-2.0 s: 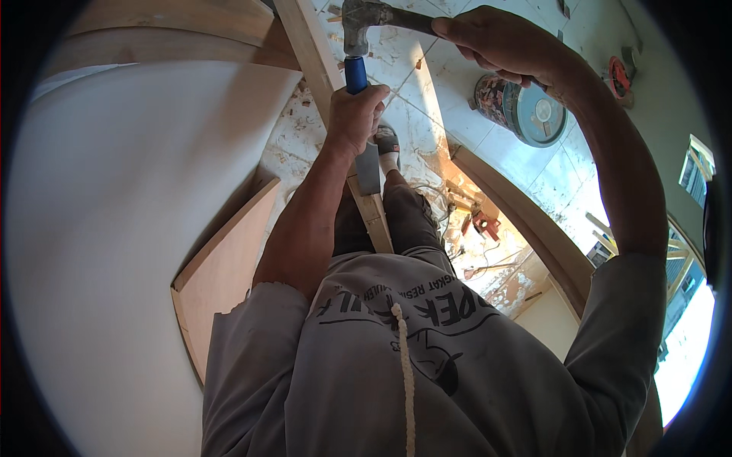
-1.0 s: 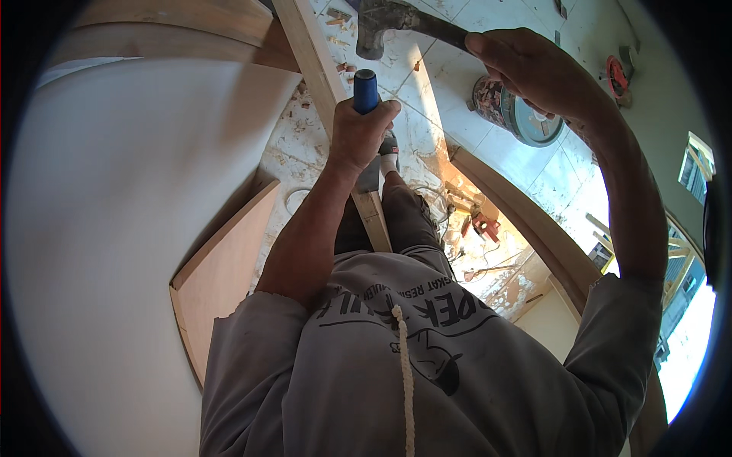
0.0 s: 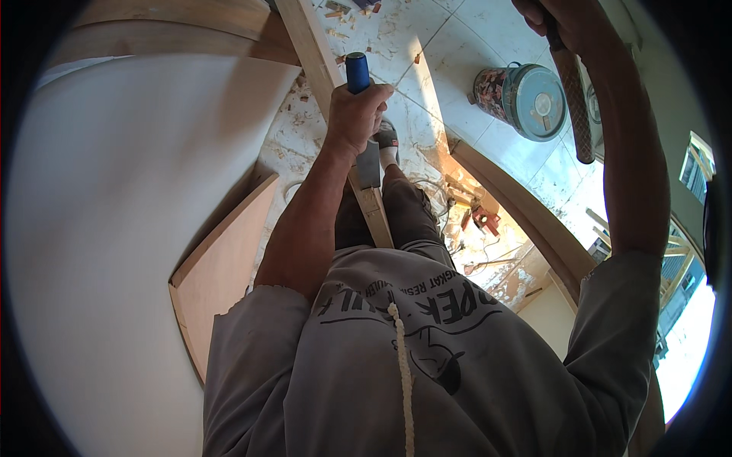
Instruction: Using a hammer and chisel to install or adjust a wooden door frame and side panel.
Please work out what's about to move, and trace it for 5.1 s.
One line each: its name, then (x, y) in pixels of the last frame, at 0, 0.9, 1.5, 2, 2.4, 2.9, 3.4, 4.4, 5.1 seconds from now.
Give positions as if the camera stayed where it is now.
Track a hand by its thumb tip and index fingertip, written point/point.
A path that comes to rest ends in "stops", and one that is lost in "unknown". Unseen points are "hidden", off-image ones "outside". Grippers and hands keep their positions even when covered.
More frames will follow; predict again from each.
claw hammer: (557, 48) (527, 59) (552, 69) (490, 41) (533, 80) (423, 41) (429, 10) (534, 67) (527, 52)
blue-handled chisel: (363, 119) (358, 121) (360, 125) (357, 127) stops
left hand: (390, 86)/(373, 100) (383, 88)/(369, 102) (387, 95)/(376, 110) (383, 97)/(370, 112) (381, 98)/(367, 113) (374, 97)/(360, 112) (375, 96)/(361, 111) (383, 97)/(367, 111) (378, 100)/(362, 115)
right hand: outside/(517, 8) outside/(470, 26) outside/(517, 13) (451, 22)/(470, 48) outside/(497, 41) (421, 42)/(469, 70) outside/(473, 42) outside/(490, 22) outside/(476, 11)

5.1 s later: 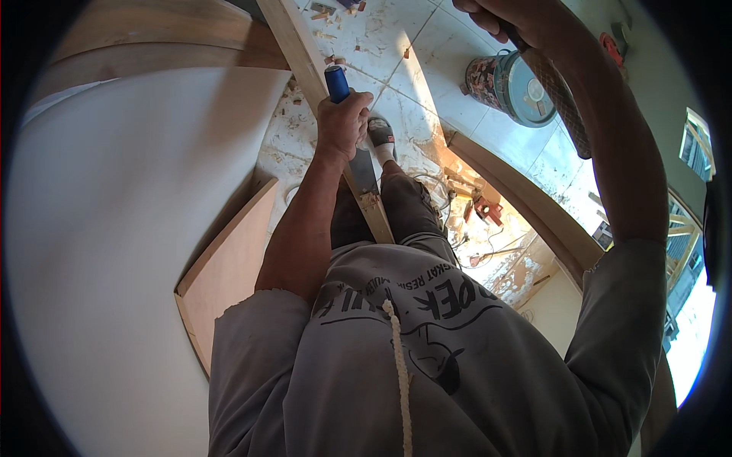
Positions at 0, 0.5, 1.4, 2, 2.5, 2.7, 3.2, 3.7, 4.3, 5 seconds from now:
claw hammer: (515, 39) (498, 61) (422, 59) (521, 101) (476, 84) (479, 83) (479, 69) (465, 92) (498, 124) (461, 194)
blue-handled chisel: (349, 128) (351, 132) (353, 140) (347, 142) (348, 126) (354, 131) (367, 134) (364, 141) (377, 134) (315, 214)
left hand: (370, 96)/(356, 113) (372, 96)/(359, 113) (375, 103)/(362, 118) (365, 99)/(349, 120) (368, 81)/(356, 100) (376, 93)/(360, 111) (398, 104)/(382, 117) (395, 109)/(377, 123) (412, 97)/(391, 113) (350, 213)/(334, 209)
right hand: outside/(460, 1) (421, 5)/(450, 37) (412, 61)/(454, 93) (467, 0)/(487, 59) (474, 78)/(480, 116) (478, 76)/(482, 113) (479, 62)/(483, 103) (471, 92)/(482, 115) (501, 116)/(489, 150) (462, 187)/(455, 206)

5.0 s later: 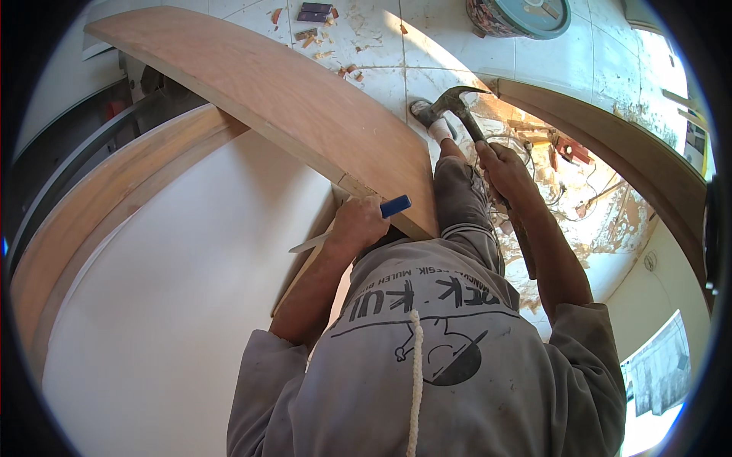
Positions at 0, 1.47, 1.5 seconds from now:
claw hammer: (484, 149) (493, 160) (493, 160)
blue-handled chisel: (352, 224) (353, 119) (354, 120)
left hand: (384, 212)/(370, 212) (390, 77)/(373, 102) (391, 79)/(377, 103)
right hand: (479, 141)/(486, 165) (487, 156)/(490, 176) (487, 157)/(489, 177)

